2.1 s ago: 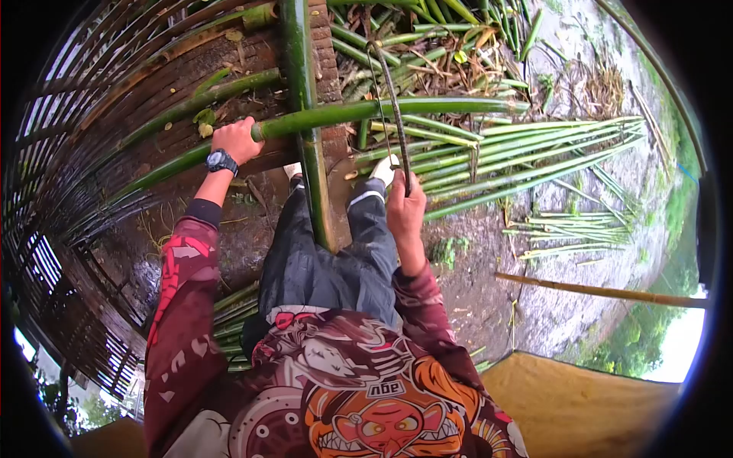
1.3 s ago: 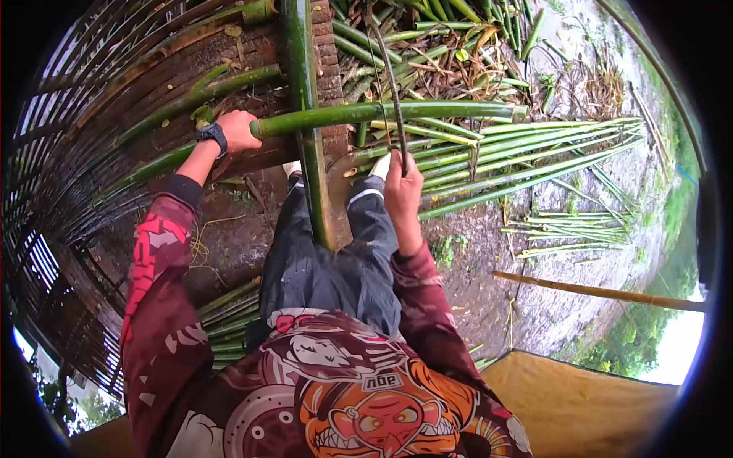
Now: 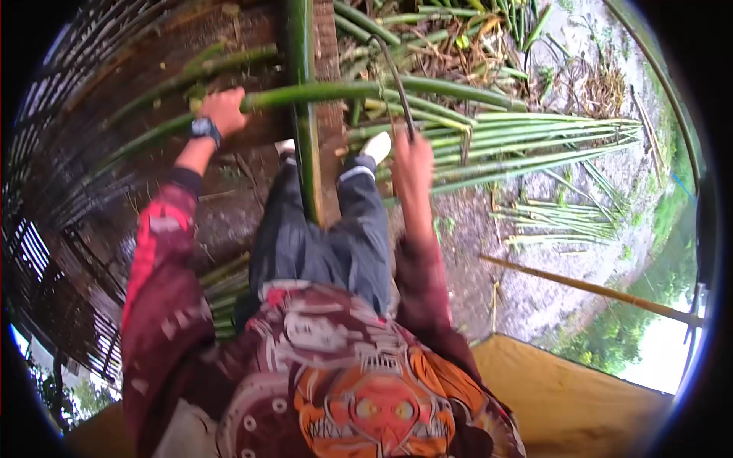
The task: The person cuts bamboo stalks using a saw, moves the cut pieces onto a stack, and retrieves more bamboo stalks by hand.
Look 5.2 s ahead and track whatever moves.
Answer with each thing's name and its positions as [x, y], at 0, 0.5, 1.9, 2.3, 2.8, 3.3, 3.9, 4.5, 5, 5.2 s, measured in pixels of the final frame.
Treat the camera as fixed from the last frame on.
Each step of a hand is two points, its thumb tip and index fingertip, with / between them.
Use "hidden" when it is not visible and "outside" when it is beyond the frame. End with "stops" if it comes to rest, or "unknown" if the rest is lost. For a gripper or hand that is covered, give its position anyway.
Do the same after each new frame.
bow saw: [396, 89] [415, 179] [227, 37] stops
green bamboo pole: [229, 108] [155, 172] [159, 357] [186, 372] [202, 403] hidden hidden hidden hidden hidden
long mossy bamboo pole: hidden hidden hidden hidden hidden hidden [503, 178] [503, 178] [497, 174] [540, 206]
left hand: [251, 113]/[241, 97] [229, 138]/[200, 130] [161, 352]/[165, 339] [210, 346]/[218, 349] [199, 396]/[208, 404] [392, 217]/[402, 186] [343, 169]/[351, 151] [341, 166]/[344, 153] [340, 165]/[340, 155] [393, 182]/[393, 157]
right hand: [400, 156]/[401, 167] [403, 247]/[409, 254] [221, 301]/[209, 274] [195, 292]/[191, 299] [314, 146]/[314, 139] [371, 204]/[367, 203] [399, 189]/[399, 194] [399, 177]/[403, 185] [407, 179]/[409, 183] [425, 198]/[420, 195]

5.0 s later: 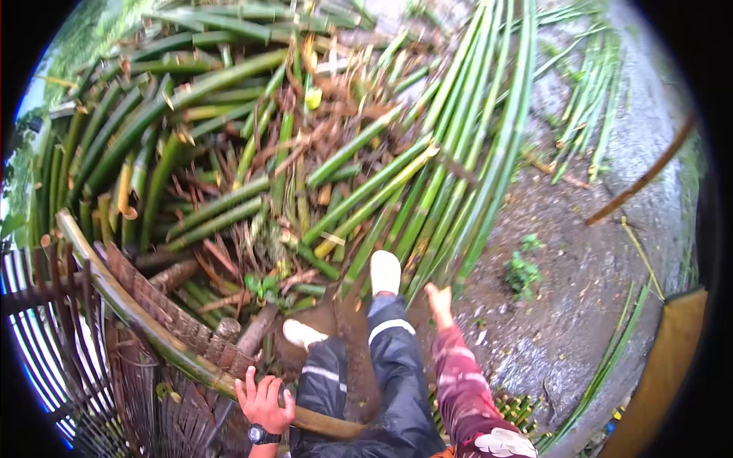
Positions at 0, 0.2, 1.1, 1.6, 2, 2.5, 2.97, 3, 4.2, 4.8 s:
bow saw: [133, 348] [133, 348] [133, 348] [133, 348] [133, 348] [133, 348] [133, 348] [133, 348] [133, 348] [111, 408]
long mossy bamboo pole: [495, 172] [588, 173] hidden outside outside outside outside outside outside outside
left hand: [286, 393]/[279, 383] [318, 400]/[288, 374] unknown
right hand: [426, 284]/[438, 278] [427, 332]/[418, 335] outside/[416, 365] outside [327, 452]/[261, 432] [270, 412]/[236, 395] [216, 421]/[185, 404] [215, 420]/[183, 403] [135, 366]/[132, 360] outside

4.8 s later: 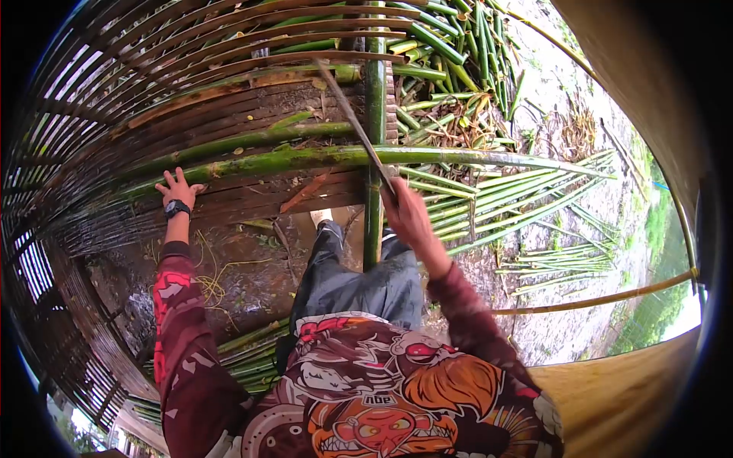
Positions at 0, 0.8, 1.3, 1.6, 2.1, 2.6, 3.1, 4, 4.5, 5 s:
bow saw: [357, 128] [384, 182] [372, 175] [427, 193] [453, 196] [444, 165] [442, 158] [445, 167] [452, 188] [458, 195]
long mossy bamboo pole: [286, 159] [302, 156] [313, 157] [334, 164] [363, 181] [357, 181] stops
left hand: [196, 186]/[177, 167] [196, 187]/[177, 167] [279, 175]/[274, 149] [297, 171]/[300, 157] [356, 188]/[355, 174] [355, 191]/[351, 171] [354, 193]/[349, 171] [357, 189]/[352, 169] [356, 192]/[351, 174] [357, 194]/[350, 175]
right hand: [382, 192]/[387, 188] [389, 235]/[388, 240] [377, 232]/[378, 236] [428, 250]/[429, 247] [458, 238]/[457, 238] [451, 199]/[447, 204] [451, 191]/[447, 196] [455, 199]/[451, 202] [463, 230]/[458, 239] [470, 237]/[464, 242]

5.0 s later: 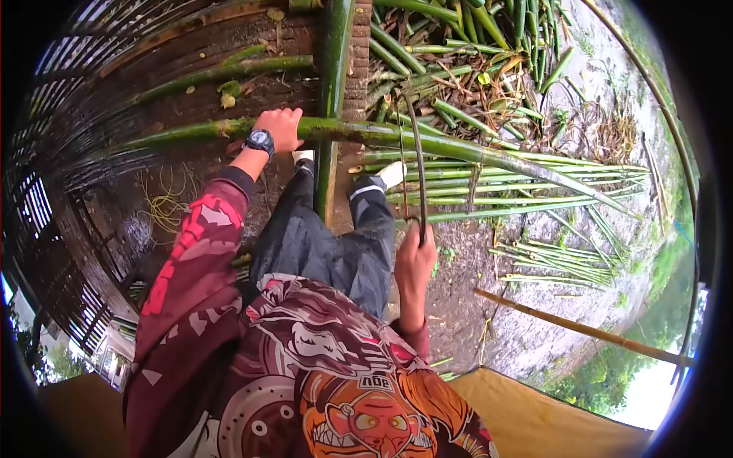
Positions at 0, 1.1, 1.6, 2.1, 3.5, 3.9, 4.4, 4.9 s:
bow saw: [415, 163] [483, 109] [422, 156] [420, 131] [426, 138] [414, 80] [416, 80] [420, 96]
long mossy bamboo pole: [295, 128] [304, 113] [307, 109] [299, 108] [297, 101] stops
left hand: [300, 140]/[294, 118] [294, 132]/[294, 112] [296, 121]/[287, 96] [289, 116]/[283, 96] [287, 116]/[282, 95] [284, 106]/[283, 89] stops
right hand: [415, 224]/[411, 226] [456, 200]/[448, 201] [414, 222]/[409, 231] [418, 196]/[414, 196] [425, 207]/[421, 201] [410, 128]/[408, 140] [408, 138]/[404, 144] [419, 142]/[417, 153]

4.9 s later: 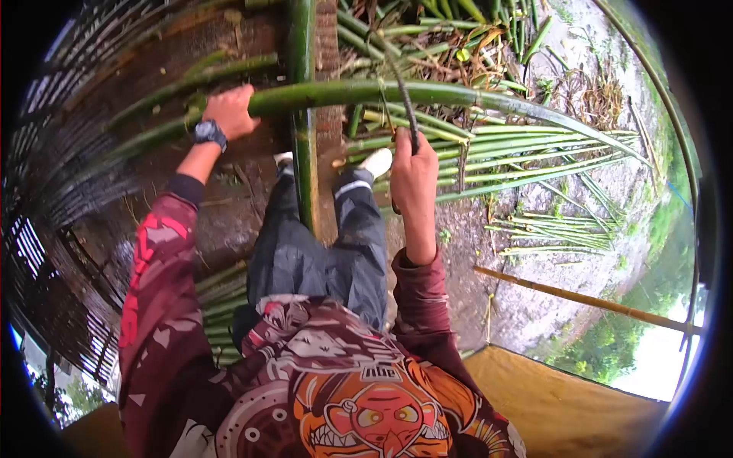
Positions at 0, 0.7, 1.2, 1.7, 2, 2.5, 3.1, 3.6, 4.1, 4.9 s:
bow saw: [397, 89] [396, 89] [378, 144] [265, 62] [217, 47] stops
long mossy bamboo pole: [261, 103] [261, 103] [220, 116] [148, 166] [134, 164] [143, 222] [160, 371] [206, 391] hidden hidden
green bamboo length: hidden hidden [511, 99] [511, 99] hidden hidden hidden hidden hidden [455, 92]
left hand: [258, 116]/[250, 93] [257, 117]/[249, 97] [257, 119]/[249, 98] [196, 150]/[174, 150] [169, 130]/[181, 127] [208, 210]/[208, 208] [169, 363]/[170, 351] [245, 378]/[248, 380] [225, 258]/[216, 244] [240, 267]/[238, 263]
right hand: [401, 137]/[400, 149] [403, 157]/[396, 166] [383, 171]/[383, 177] [296, 143]/[308, 135] [249, 113]/[242, 84] [394, 192]/[396, 170] [202, 342]/[189, 322] [178, 181]/[175, 180] [401, 166]/[412, 168] [393, 84]/[385, 91]

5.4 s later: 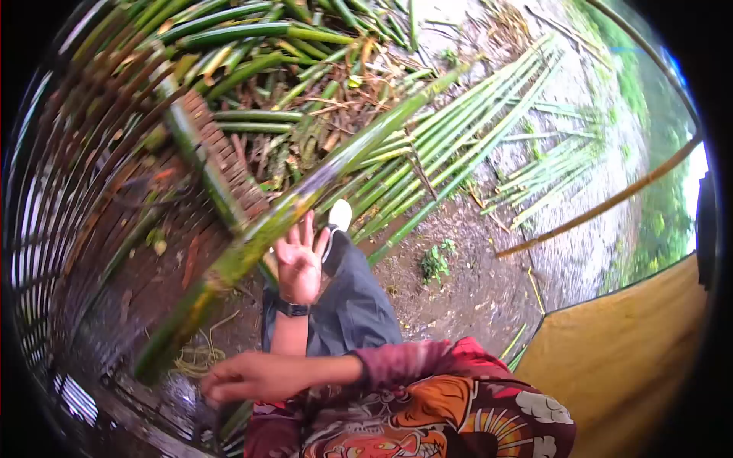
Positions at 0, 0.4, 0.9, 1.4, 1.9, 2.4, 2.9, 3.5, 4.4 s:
bow saw: [149, 189] [149, 189] [149, 189] [149, 189] [149, 189] [149, 189] [149, 189] [160, 197] [187, 192]
green bamboo length: [307, 192] [169, 366] [123, 360] [121, 376] [107, 342] [115, 298] [141, 260] [139, 242] [146, 240]
left hand: [301, 258]/[279, 211] [150, 422]/[134, 393] [154, 431]/[141, 405] [105, 375]/[109, 372] [95, 343]/[102, 340] [123, 301]/[102, 278] [154, 255]/[146, 241] [147, 244]/[137, 232] [149, 246]/[145, 233]
right hand: [215, 389]/[207, 382] [368, 191]/[341, 144] [220, 274]/[208, 252] [319, 276]/[285, 236] [208, 271]/[186, 250] [178, 244]/[162, 225] [188, 187]/[178, 180] [187, 265]/[200, 265] [205, 264]/[213, 265]

